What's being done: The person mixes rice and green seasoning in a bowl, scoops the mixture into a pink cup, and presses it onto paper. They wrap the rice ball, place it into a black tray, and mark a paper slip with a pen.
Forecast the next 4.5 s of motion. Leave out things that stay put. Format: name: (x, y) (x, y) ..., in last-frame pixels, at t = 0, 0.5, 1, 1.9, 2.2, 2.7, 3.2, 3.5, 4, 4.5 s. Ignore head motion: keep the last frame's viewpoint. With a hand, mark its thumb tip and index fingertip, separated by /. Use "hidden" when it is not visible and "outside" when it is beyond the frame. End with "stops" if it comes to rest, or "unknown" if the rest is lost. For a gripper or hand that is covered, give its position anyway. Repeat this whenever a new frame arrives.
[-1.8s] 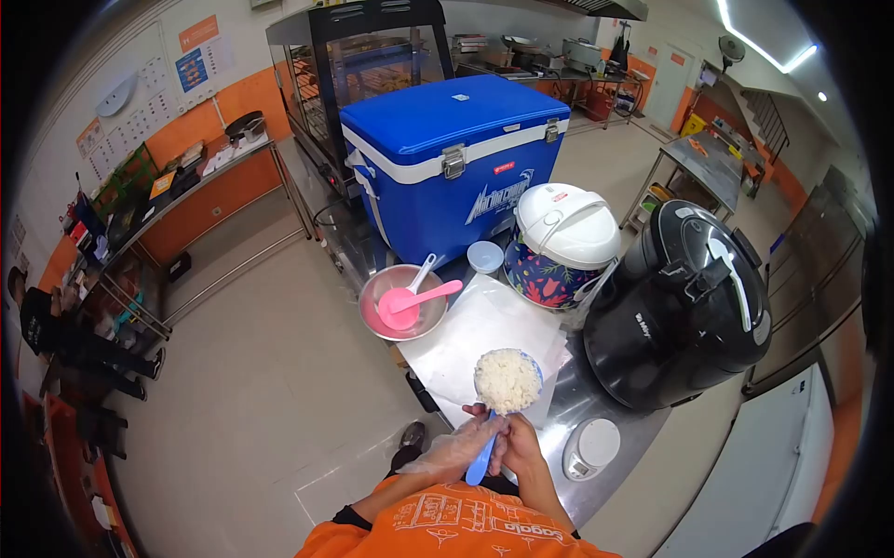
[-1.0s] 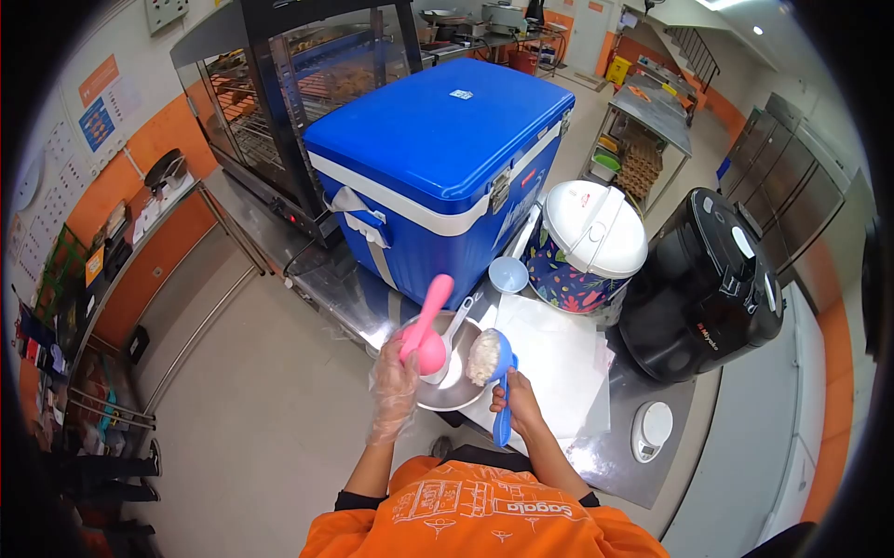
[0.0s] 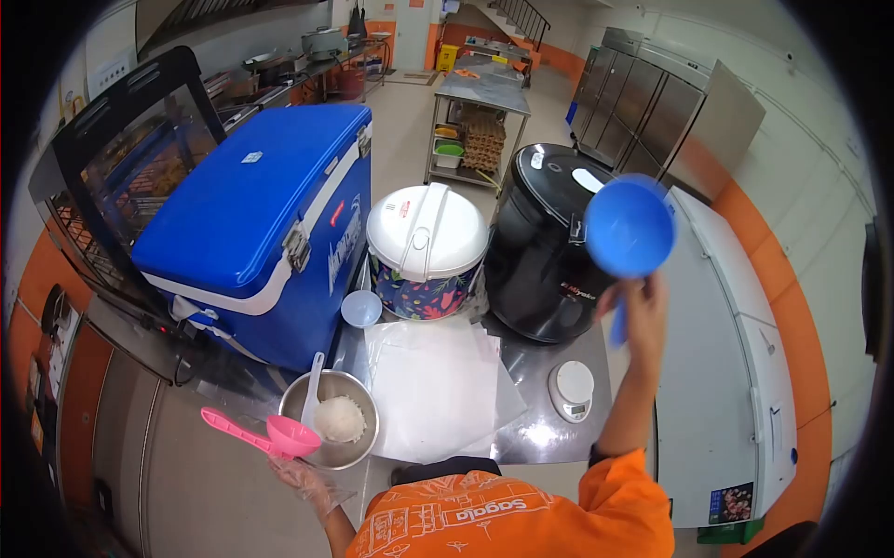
blue plastic scoop: (629, 240) (597, 178) (591, 179) (591, 179) (591, 179) (591, 179) hidden hidden hidden hidden
pink plastic scoop: (282, 437) (302, 455) (402, 464) (589, 372) (592, 373) hidden hidden hidden hidden hidden
steel mixing bowl: (330, 420) (330, 420) (330, 420) (323, 417) (327, 427) (313, 525) outside (125, 554) hidden hidden
white rice paddle: (311, 393) (311, 393) (311, 393) (311, 393) (311, 393) (293, 504) outside (133, 551) hidden hidden
portion of white rice: (339, 418) (339, 418) (339, 418) (341, 418) (343, 429) (316, 540) outside hidden hidden hidden
left hand: (272, 458)/(265, 446) (300, 475)/(285, 463) (371, 462)/(375, 453) (324, 448)/(301, 449) (337, 469)/(329, 461) outside/(303, 557) outside unknown
right hand: (625, 268)/(623, 255) (616, 195)/(625, 194) (488, 377)/(454, 372) (585, 398)/(601, 386) (589, 393)/(607, 381) (288, 501)/(277, 498) outside (126, 552)/(123, 551) unknown

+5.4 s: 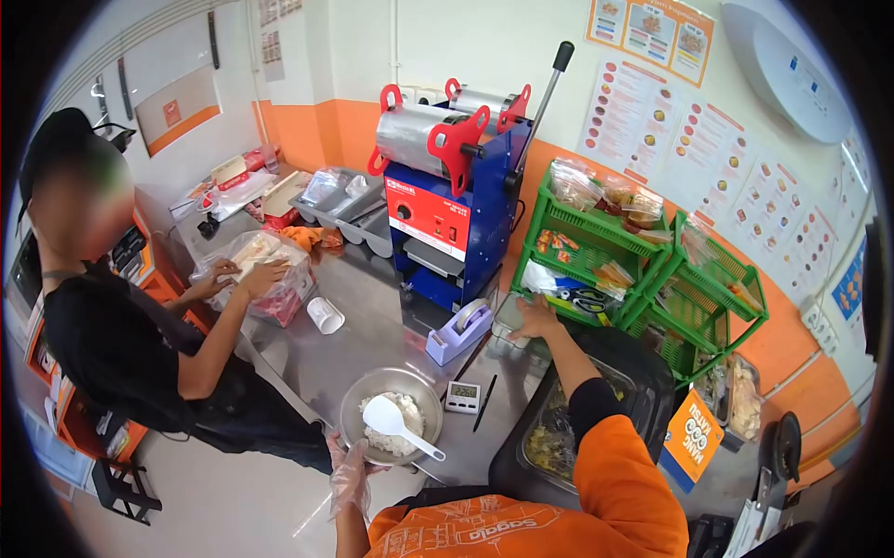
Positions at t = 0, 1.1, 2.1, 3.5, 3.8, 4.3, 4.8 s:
steel mixing bowl: (391, 416) (386, 394) stops
portion of white rice: (394, 423) (390, 400) stops
clear tub of green seasoning: (513, 321) (502, 339) (475, 333) (407, 339) (401, 341) (424, 363) (409, 380)
clear plastic lid: (514, 314) (506, 353) (489, 371) (512, 354) stops
lime green measuring spoon: hidden hidden hidden (551, 297) (548, 292) (533, 303) (485, 447)
left hand: (364, 441)/(340, 429) (386, 367)/(362, 346) (472, 406)/(463, 338) (426, 405)/(388, 340) (424, 404)/(387, 341) (445, 419)/(412, 351) (432, 426)/(388, 358)
right hand: (510, 342)/(518, 297) (509, 388)/(518, 340) (489, 404)/(498, 336) (563, 302)/(562, 298) (557, 298)/(560, 292) (547, 293)/(548, 286) (487, 453)/(481, 428)

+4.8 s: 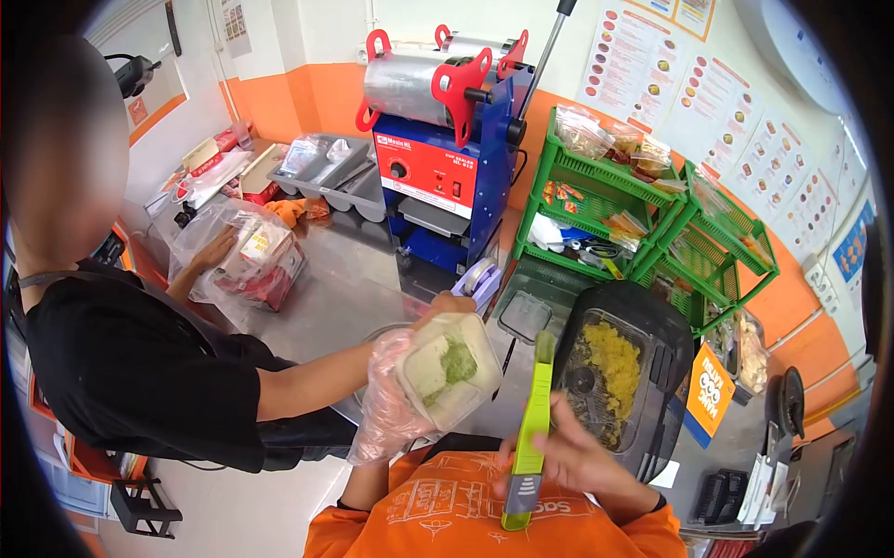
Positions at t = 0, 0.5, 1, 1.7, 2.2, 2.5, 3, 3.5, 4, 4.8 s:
clear tub of green seasoning: (448, 370) (488, 405) (539, 466) (526, 466) (474, 453) (395, 433) (310, 424) (311, 413) (320, 405) (340, 374)
lime green measuring spoon: (531, 430) (594, 440) (621, 457) (632, 471) (565, 426) (509, 383) (430, 369) (454, 371) (444, 365) (465, 408)
left hand: (463, 409)/(407, 339) (511, 440)/(462, 384) (540, 495)/(517, 434) (528, 502)/(506, 429) (488, 486)/(447, 422) (423, 467)/(360, 409) (342, 451)/(283, 410) (341, 439)/(284, 400) (350, 433)/(294, 392) (372, 401)/(303, 359)
right hand: (536, 437)/(523, 408) (620, 470)/(610, 438) (636, 478)/(632, 437) (622, 475)/(626, 456) (593, 395)/(581, 407) (557, 353)/(545, 365) (465, 350)/(463, 359) (500, 354)/(495, 360) (458, 374)/(469, 360) (473, 435)/(475, 408)

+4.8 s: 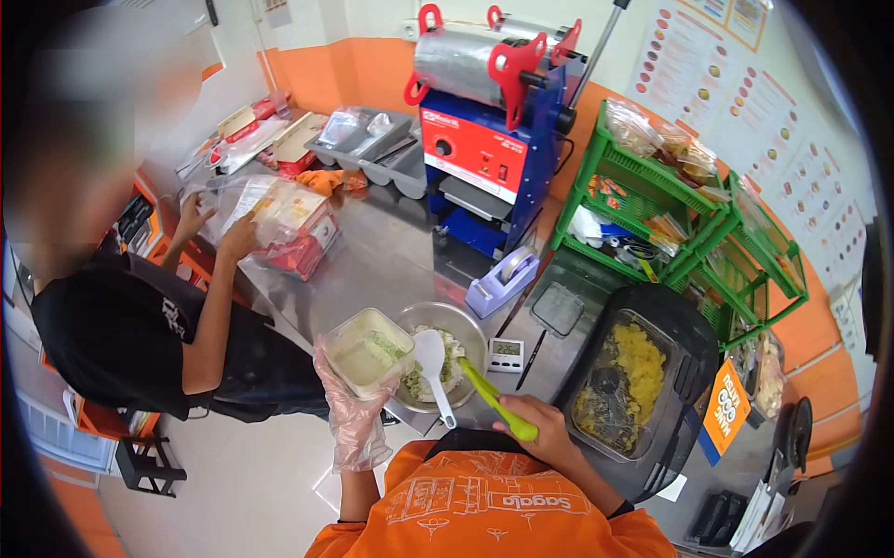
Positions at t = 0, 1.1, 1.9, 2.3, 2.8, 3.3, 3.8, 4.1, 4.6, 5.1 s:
steel mixing bowl: (434, 357) (434, 357) (434, 357) (434, 357) (434, 357) (434, 357) (434, 360) (449, 376) outside hidden
white rice paddle: (433, 367) (433, 367) (433, 367) (433, 367) (433, 367) (433, 367) (433, 367) (448, 382) outside hidden
portion of white rice: (432, 364) (432, 364) (432, 364) (432, 364) (432, 364) (432, 364) (433, 366) (442, 380) outside hidden
clear tub of green seasoning: (367, 352) (536, 373) (547, 367) (559, 369) (561, 369) (559, 310) (575, 279) (570, 283) (570, 283) hidden
clear plastic lid: (557, 308) (557, 308) (556, 303) (565, 362) (566, 366) (563, 305) (576, 274) (573, 277) (573, 277) hidden
lime green measuring spoon: (496, 399) (616, 235) (612, 236) (612, 236) (612, 236) (612, 236) (612, 236) (612, 236) hidden hidden
left hand: (398, 382)/(331, 333) (555, 406)/(530, 337) (553, 397)/(522, 333) (549, 419)/(529, 320) (550, 418)/(533, 318) (483, 374)/(434, 317) (403, 386)/(388, 367) (420, 414)/(412, 381) outside unknown
right hand: (496, 426)/(502, 398) (624, 244)/(643, 253) (558, 327)/(561, 272) (586, 428)/(585, 348) (563, 423)/(550, 345) (555, 337)/(560, 286) (559, 288)/(580, 249) (469, 412)/(489, 400) outside unknown

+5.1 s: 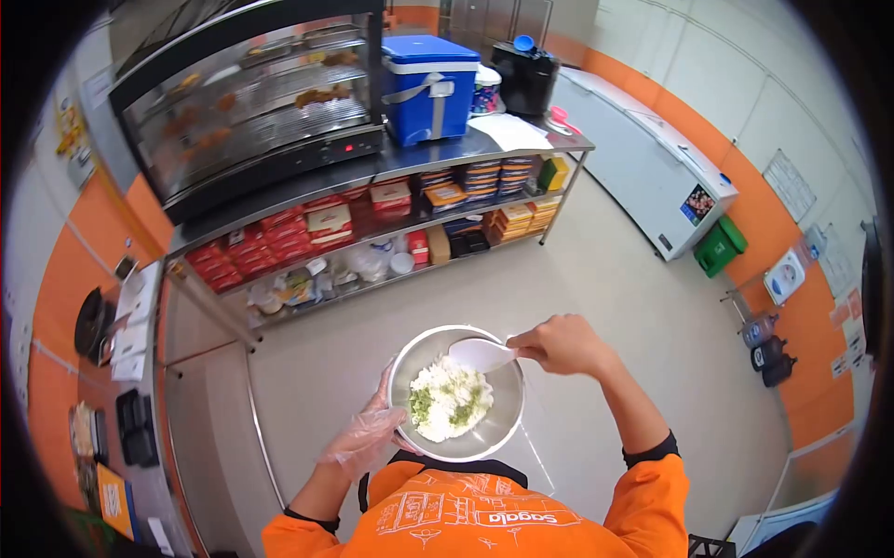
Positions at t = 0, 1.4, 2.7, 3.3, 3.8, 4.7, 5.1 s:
steel mixing bowl: (455, 392) (555, 124) (556, 127) stops
white rice paddle: (485, 354) (561, 129) (569, 125) (556, 127) (563, 123) (569, 126) (556, 125)
portion of white rice: (450, 399) (553, 128) stops
left hand: (413, 414)/(396, 360) (552, 139)/(536, 132) (556, 137)/(541, 138) (554, 133)/(538, 130) (552, 134)/(540, 135) (546, 139)/(535, 135) (543, 132)/(537, 127)
right hand: (526, 353)/(514, 347) (571, 134)/(568, 134) (574, 128)/(572, 128) (564, 130)/(557, 130) (574, 127)/(569, 126) (576, 128)/(573, 129) (565, 129)/(560, 127)

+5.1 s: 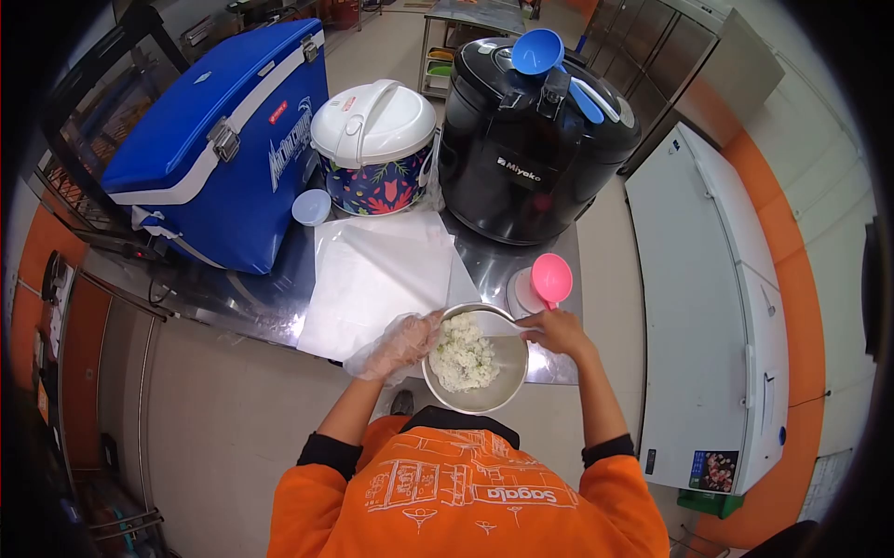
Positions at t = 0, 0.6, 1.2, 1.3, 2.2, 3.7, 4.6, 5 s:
steel mixing bowl: (475, 359) (475, 354) (474, 351) (477, 351) (475, 343) (485, 343) (487, 341) (486, 355)
white rice paddle: (496, 326) (479, 359) (471, 378) (468, 368) (530, 351) (482, 362) (504, 378) (517, 337)
portion of white rice: (462, 353) (465, 363) (467, 352) (470, 349) (470, 339) (482, 348) (481, 347) (474, 350)
left hand: (435, 333)/(442, 308) (437, 321)/(437, 307) (428, 329)/(427, 316) (428, 334)/(427, 320) (432, 337)/(427, 326) (437, 339)/(432, 323) (440, 343)/(437, 328) (441, 338)/(443, 326)
right hand: (524, 338)/(520, 325) (527, 376)/(509, 358) (489, 395)/(486, 388) (481, 386)/(480, 380) (541, 366)/(547, 362) (497, 388)/(494, 375) (526, 389)/(524, 383) (526, 347)/(529, 334)

